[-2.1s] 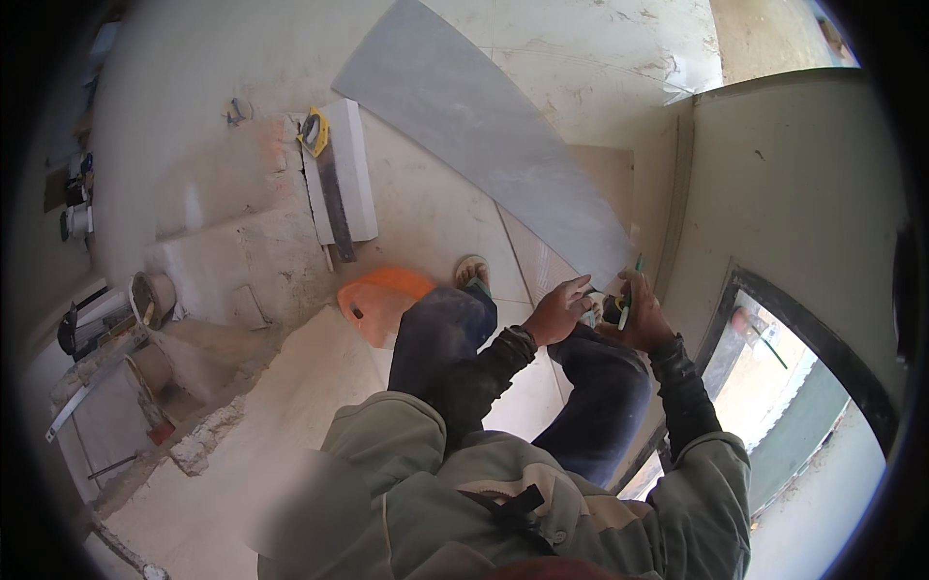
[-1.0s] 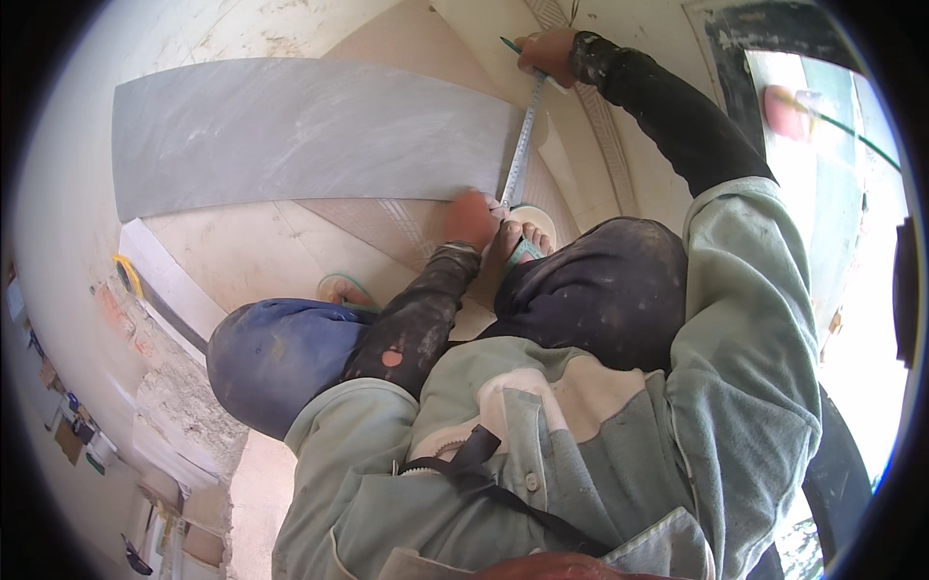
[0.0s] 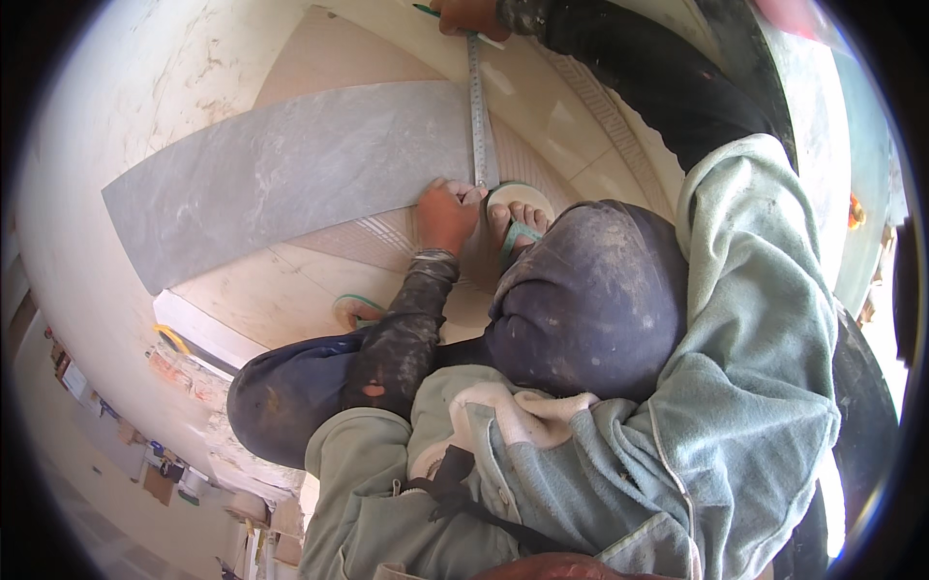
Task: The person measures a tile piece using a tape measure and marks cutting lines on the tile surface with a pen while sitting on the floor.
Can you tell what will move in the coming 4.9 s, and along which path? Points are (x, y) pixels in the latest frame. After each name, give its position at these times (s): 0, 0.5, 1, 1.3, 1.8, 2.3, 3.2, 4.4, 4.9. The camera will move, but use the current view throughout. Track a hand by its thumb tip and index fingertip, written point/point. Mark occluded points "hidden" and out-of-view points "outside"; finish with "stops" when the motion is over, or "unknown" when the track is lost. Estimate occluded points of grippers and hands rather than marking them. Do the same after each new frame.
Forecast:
yellow and black tape measure: (472, 28) (468, 27) (479, 157) (553, 148) (561, 158) (561, 158) (561, 143) hidden (298, 309)
green pen with white cap: (457, 25) (453, 25) (480, 144) (554, 136) hidden hidden hidden (363, 125) (300, 162)
long narrow gray tile strip: (602, 109) (602, 109) (602, 109) (602, 109) (602, 109) (602, 109) outside (185, 222) (195, 247)
left hand: (480, 191)/(470, 196) (479, 191)/(467, 198) (460, 162)/(452, 146) (447, 151)/(438, 130) (447, 137)/(435, 120) (554, 182)/(569, 124) (569, 154)/(562, 120) (313, 312)/(309, 307) (221, 175)/(259, 184)
right hand: (482, 24)/(471, 22) (475, 27)/(467, 20) (484, 174)/(466, 138) (536, 159)/(547, 128) (598, 121)/(604, 104) (593, 102)/(614, 81) (587, 121)/(593, 120) (367, 158)/(368, 152) (313, 194)/(313, 192)

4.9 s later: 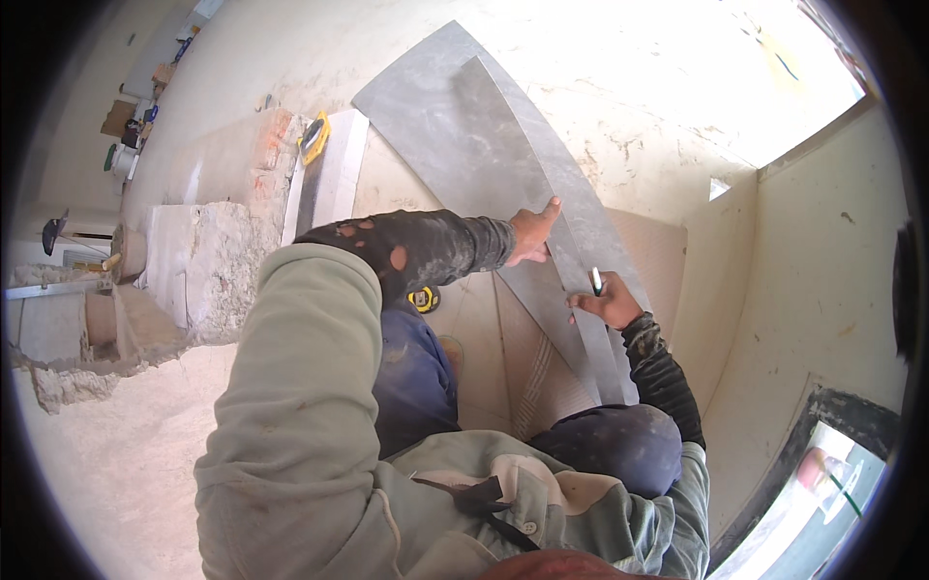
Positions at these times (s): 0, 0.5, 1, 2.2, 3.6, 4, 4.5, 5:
green pen with white cap: (597, 281) (623, 292) (640, 445) (661, 398) (666, 401) (686, 416) (677, 420) (672, 413)
long narrow gray tile strip: (553, 225) (552, 243) (576, 281) (609, 256) (591, 207) (592, 205) (589, 204) (583, 205)
left hand: (560, 202)/(536, 226) (553, 204)/(537, 221) (522, 170)/(516, 162) (544, 146)/(511, 142) (554, 150)/(512, 134) (556, 151)/(513, 133) (553, 145)/(506, 126) (538, 139)/(497, 121)
right hand: (575, 301)/(572, 298) (605, 302)/(618, 288) (629, 452)/(646, 437) (654, 392)/(668, 386) (652, 392)/(667, 383) (672, 406)/(687, 406) (660, 406)/(665, 412) (656, 394)/(658, 398)

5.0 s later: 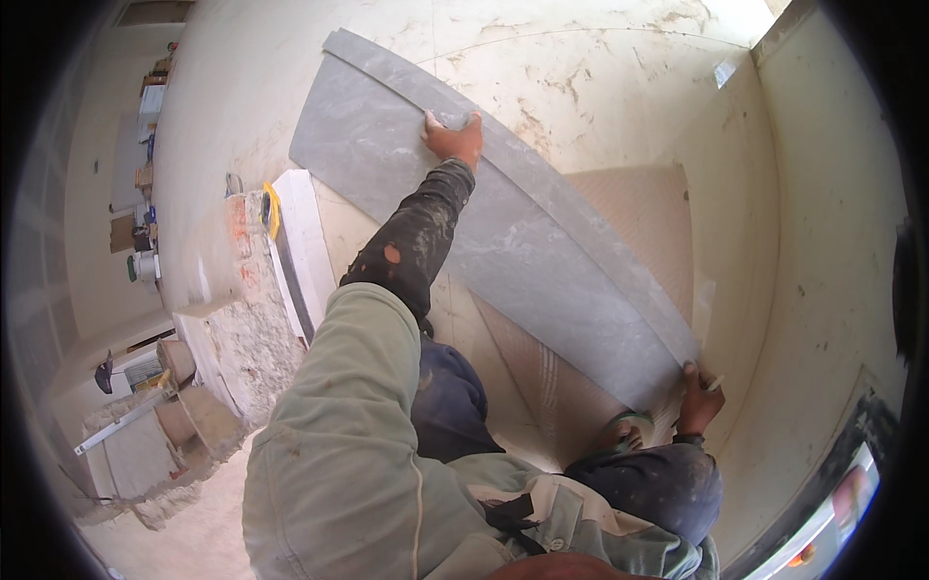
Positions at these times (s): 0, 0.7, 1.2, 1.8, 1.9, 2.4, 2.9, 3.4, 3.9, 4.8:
green pen with white cap: (714, 384) (696, 393) (700, 387) (707, 380) (710, 380) (715, 369) (720, 373) (721, 381) (719, 387) (720, 391)
long narrow gray tile strip: (540, 183) (585, 227) (587, 232) (577, 224) (565, 213) (543, 174) (527, 159) (523, 157) (523, 163) (520, 164)
left hand: (474, 114)/(424, 114) (471, 106)/(423, 109) (469, 106)/(421, 107) (462, 104)/(418, 109) (469, 110)/(426, 112) (489, 116)/(442, 109) (496, 123)/(441, 110) (497, 127)/(442, 112) (498, 132)/(442, 112) (476, 116)/(425, 117)

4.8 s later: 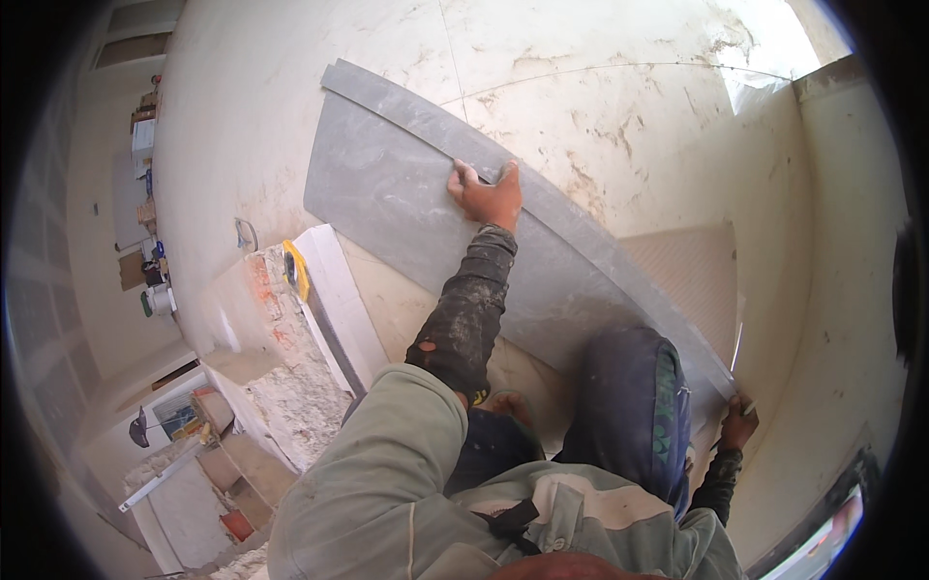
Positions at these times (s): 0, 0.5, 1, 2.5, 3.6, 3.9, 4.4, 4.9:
green pen with white cap: (749, 409) (750, 410) (749, 410) (748, 411) (742, 415) (740, 411) (735, 422) (737, 422)
long narrow gray tile strip: (560, 213) (559, 214) (559, 214) (556, 218) (591, 250) (586, 246) (599, 256) (600, 258)
left hand: (511, 165)/(453, 167) (511, 168)/(453, 167) (511, 167)/(454, 165) (505, 167)/(449, 166) (464, 162)/(404, 125) (461, 161)/(403, 126) (462, 157)/(402, 121) (457, 155)/(401, 119)

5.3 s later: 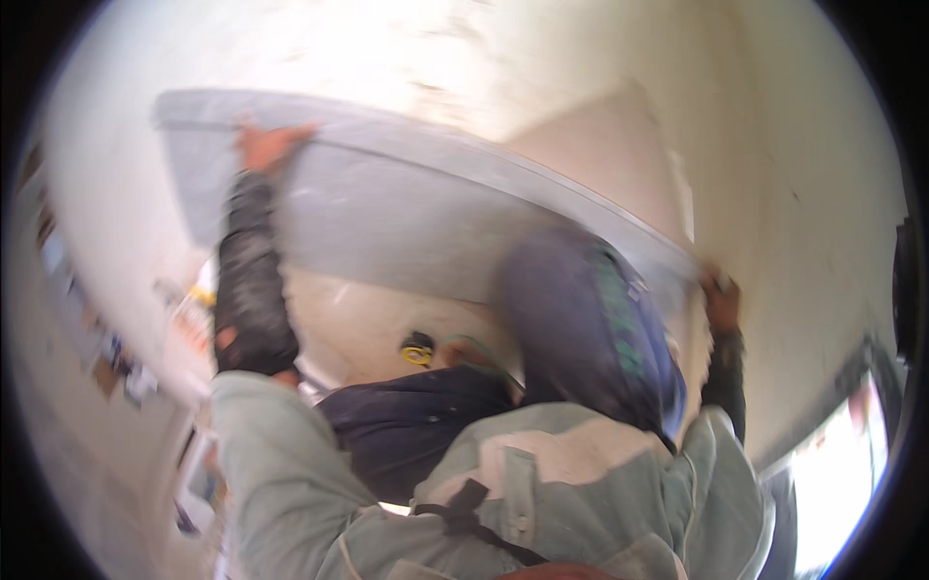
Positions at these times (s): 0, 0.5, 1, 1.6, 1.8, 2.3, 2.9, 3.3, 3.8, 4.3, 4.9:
green pen with white cap: (721, 286) (724, 285) (727, 286) (727, 285) (726, 286) (726, 286) (726, 286) (725, 291) (731, 285) (661, 12) (251, 26)
long narrow gray tile strip: (467, 158) (419, 140) (417, 140) (422, 141) (421, 142) (420, 142) (441, 145) (429, 139) (467, 161) (449, 151) (315, 104)
left hand: (309, 129)/(265, 120) (311, 90)/(247, 118) (307, 89)/(249, 118) (296, 97)/(249, 119) stops
right hand: (703, 278)/(702, 276) (708, 279)/(707, 285) (709, 279)/(707, 285) (706, 282)/(706, 286) (705, 280)/(706, 284) (708, 280)/(709, 288) (709, 280)/(708, 288) (707, 283)/(706, 285) (713, 282)/(722, 279) outside (170, 41)/(175, 37)

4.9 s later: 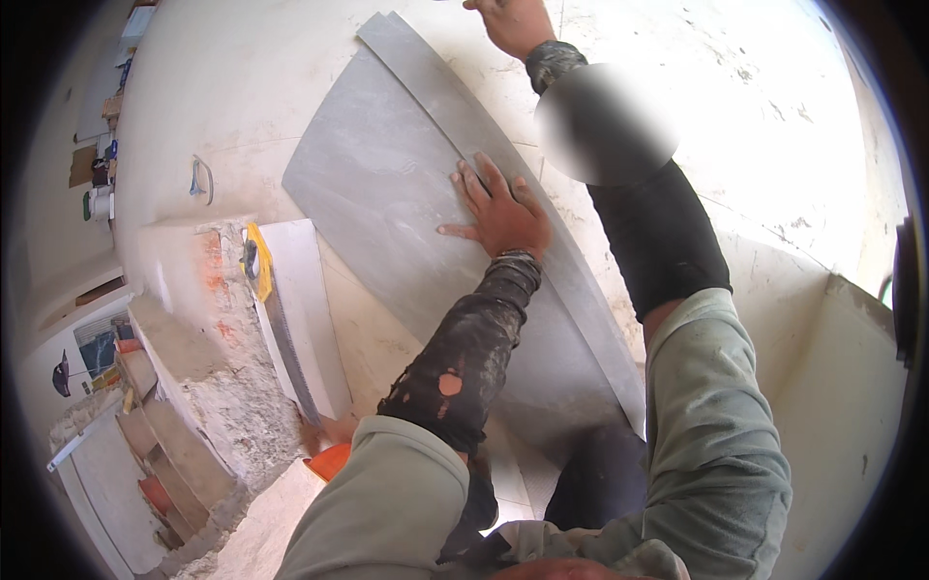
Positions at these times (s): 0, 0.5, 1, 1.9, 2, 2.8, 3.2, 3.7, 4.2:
green pen with white cap: (585, 110) (400, 12) (413, 26) (665, 410) (666, 417) (693, 493) (686, 487) (677, 428) (722, 468)
long narrow gray tile strip: (530, 203) (506, 181) (518, 192) (571, 305) (571, 308) (561, 314) stops
left hand: (516, 181)/(475, 158) (513, 188)/(478, 163) (514, 184)/(474, 162) (493, 157)/(452, 136) (490, 155)/(450, 134) (484, 150)/(442, 135) (492, 153)/(448, 138) (497, 154)/(450, 139) (487, 147)/(446, 131)
right hand: outside (404, 9)/(403, 9) (432, 16)/(428, 18) (678, 431)/(675, 415) (680, 438)/(677, 422) (697, 502)/(698, 496) (691, 493)/(690, 488) (694, 428)/(687, 423) (713, 468)/(718, 467)

